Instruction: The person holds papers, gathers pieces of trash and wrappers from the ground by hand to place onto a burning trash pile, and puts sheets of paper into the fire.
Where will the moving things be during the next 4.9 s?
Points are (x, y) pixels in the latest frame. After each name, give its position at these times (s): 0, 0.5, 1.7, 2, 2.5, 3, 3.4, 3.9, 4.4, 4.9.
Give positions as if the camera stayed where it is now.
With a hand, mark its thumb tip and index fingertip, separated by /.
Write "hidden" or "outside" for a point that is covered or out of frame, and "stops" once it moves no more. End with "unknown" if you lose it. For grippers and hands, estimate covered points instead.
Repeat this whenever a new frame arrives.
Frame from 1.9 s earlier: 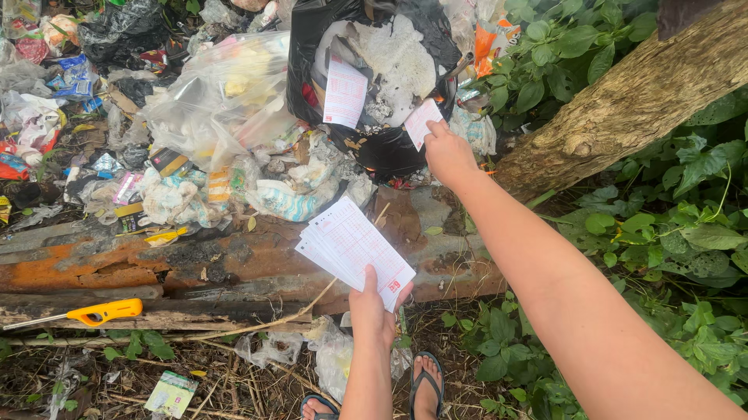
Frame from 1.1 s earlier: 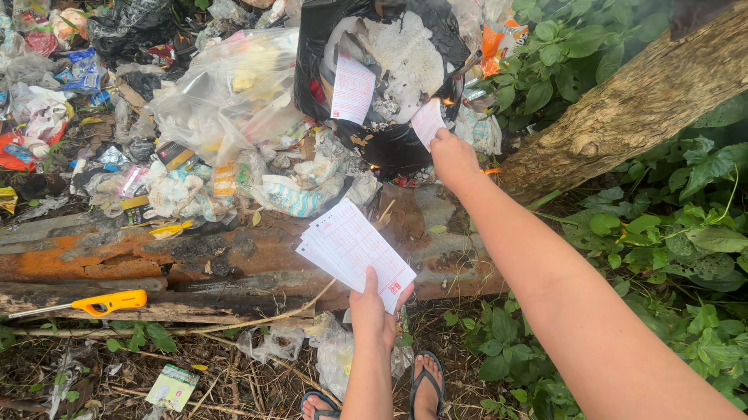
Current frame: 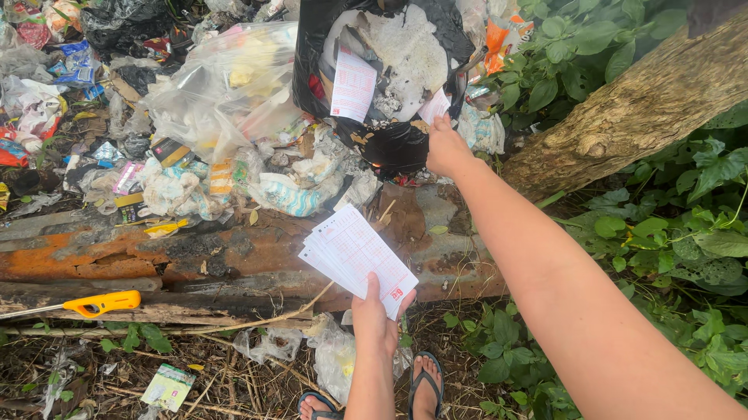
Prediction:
stack of white printed paper slips: (358, 258) (357, 259) (341, 272) (329, 285) (294, 311) (290, 349) (294, 366) (305, 367) (304, 384) (296, 379)
small folded paper slip: (435, 107) (437, 104) outside stops
left hand: (369, 274)/(379, 265) (367, 275)/(377, 266) (356, 290)/(368, 276) (348, 311)/(358, 288) (317, 321)/(328, 286) (317, 350)/(328, 312) (308, 407)/(324, 356) (301, 409)/(317, 376) outside/(313, 381) outside/(307, 370)
right hand: (435, 155)/(437, 122) (421, 147)/(425, 118) (435, 248)/(432, 227) (456, 258)/(451, 233) (416, 365)/(395, 344) outside/(393, 393) outside/(401, 393) outside/(401, 388) outside/(401, 407) outside/(399, 407)

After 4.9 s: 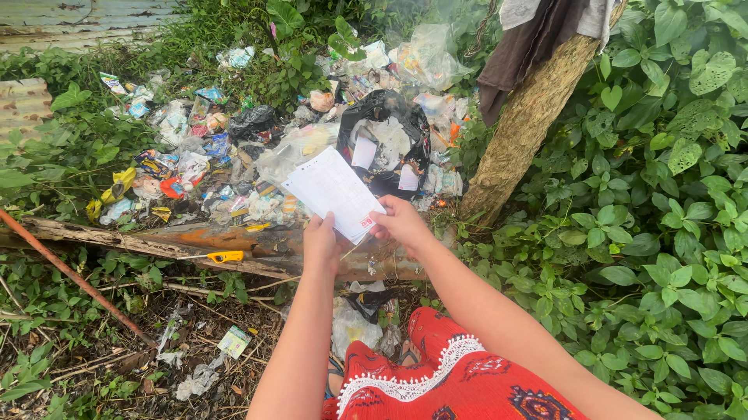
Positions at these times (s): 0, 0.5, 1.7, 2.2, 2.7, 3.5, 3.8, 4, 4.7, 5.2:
stack of white printed paper slips: (333, 195) (314, 199) (311, 210) (311, 211) (310, 213) (306, 218) (304, 217) (302, 216) (306, 214) (307, 211)
left hand: (329, 214)/(335, 206) (313, 205)/(323, 196) (302, 208)/(325, 198) (304, 209)/(322, 200) (304, 211)/(323, 202) (307, 216)/(313, 210) (304, 215)/(309, 208) (301, 213)/(309, 205) (306, 211)/(315, 204) (305, 208)/(315, 199)
right hand: (371, 214)/(369, 210) (358, 225)/(352, 199) (352, 234)/(350, 219) (351, 235)/(350, 220) (351, 238)/(348, 224) (338, 245)/(342, 229) (335, 245)/(337, 227) (333, 244)/(336, 226) (340, 241)/(341, 227) (345, 234)/(351, 227)

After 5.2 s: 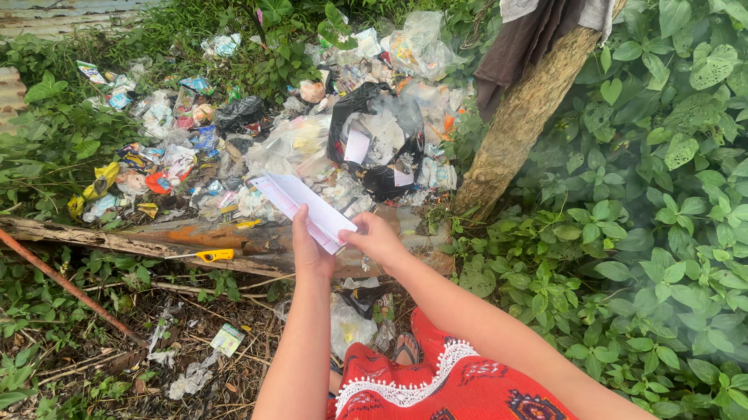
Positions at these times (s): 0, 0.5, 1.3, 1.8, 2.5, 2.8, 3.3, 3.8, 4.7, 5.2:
stack of white printed paper slips: (304, 211) (307, 205) (303, 195) (296, 188) (305, 182) (306, 184) (309, 184) (301, 181) (300, 188) (301, 191)
left hand: (302, 208)/(312, 199) (314, 213)/(315, 202) (323, 207)/(299, 200) (317, 200)/(292, 192) (321, 202)/(303, 189) (322, 200)/(301, 190) (324, 199)/(300, 190) (319, 197)/(294, 187) (314, 202)/(288, 194) (315, 206)/(291, 200)
right hand: (342, 235)/(348, 227) (349, 226)/(355, 226) (346, 225)/(348, 219) (342, 215)/(345, 216) (344, 207)/(345, 207) (347, 207)/(350, 207) (352, 205)/(354, 206) (348, 203)/(352, 204) (352, 204)/(356, 205) (352, 209)/(354, 208)

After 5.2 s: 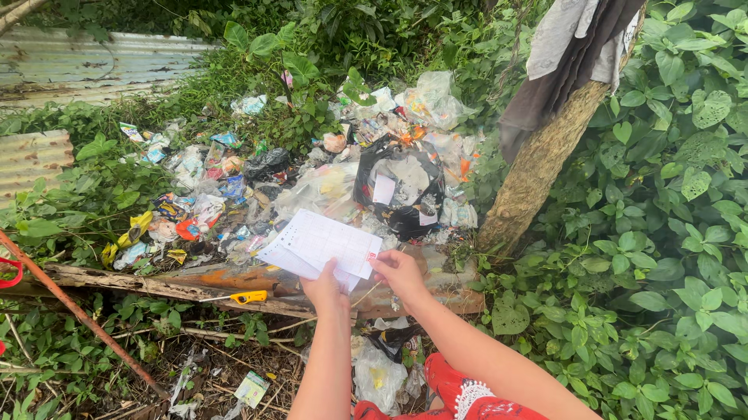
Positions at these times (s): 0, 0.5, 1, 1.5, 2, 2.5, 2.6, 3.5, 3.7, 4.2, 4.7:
stack of white printed paper slips: (320, 247) (321, 249) (320, 249) (322, 247) (324, 248) (326, 250) (326, 250) (324, 255) (322, 255) (311, 265) (308, 271)
left hand: (334, 261)/(310, 255) (335, 261)/(310, 255) (335, 261)/(311, 254) (336, 261)/(311, 253) (336, 261)/(312, 254) (338, 263)/(314, 256) (338, 263)/(314, 256) (336, 268)/(314, 261) (333, 268)/(312, 259) (328, 273)/(311, 264) (320, 274)/(311, 265)
right hand: (373, 263)/(374, 261) (374, 263)/(373, 261) (374, 263)/(375, 264) (374, 262)/(377, 263) (373, 264)/(377, 267) (373, 264)/(382, 257) (372, 264)/(381, 257) (370, 267)/(375, 260) (368, 269)/(371, 264) (351, 285)/(353, 280) (343, 293)/(345, 289)

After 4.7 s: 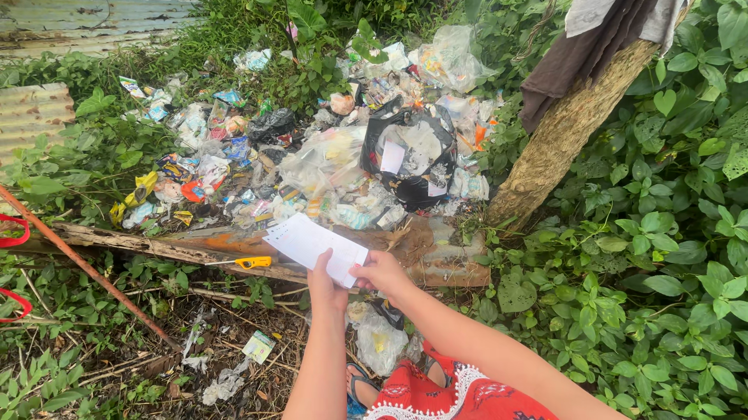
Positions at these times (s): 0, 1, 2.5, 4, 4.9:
stack of white printed paper slips: (316, 249) (308, 242) (256, 270) (311, 263) (333, 319)
left hand: (328, 252)/(319, 242) (307, 249)/(314, 236) (274, 288)/(260, 275) (297, 279)/(306, 268) (314, 328)/(324, 321)
right hand: (351, 271)/(354, 267) (338, 274)/(340, 268) (356, 252)/(354, 247) (351, 388)/(361, 391) outside

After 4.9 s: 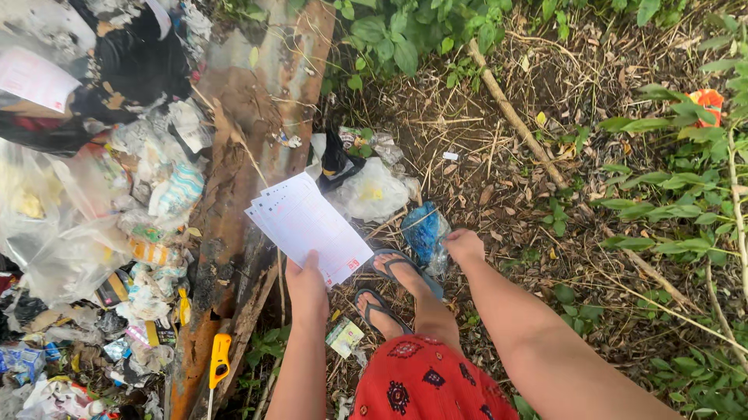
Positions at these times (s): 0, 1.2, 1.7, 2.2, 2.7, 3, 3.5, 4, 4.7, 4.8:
stack of white printed paper slips: (309, 229) (309, 243) (261, 220) (203, 253) (155, 290) (133, 285) (108, 301) (119, 294) (116, 309) (123, 317)
crumpled translucent plastic bag: (370, 191) (359, 191) (390, 166) (358, 187) (277, 202) (187, 166) outside outside stops
left hand: (313, 253)/(309, 240) (314, 261)/(311, 253) (266, 250)/(259, 230) (217, 280)/(211, 262) (173, 313)/(161, 295) (151, 309)/(134, 294) (125, 324)/(114, 311) (134, 314)/(121, 304) (144, 335)/(116, 323) (153, 340)/(129, 324)
right hand: (444, 244)/(451, 241) (377, 195)/(383, 194) (393, 133)/(397, 132) (353, 102)/(362, 102) (258, 124)/(262, 112) (96, 97)/(93, 60) outside (65, 86)/(59, 70) (151, 172)/(147, 162) (173, 170)/(169, 158)

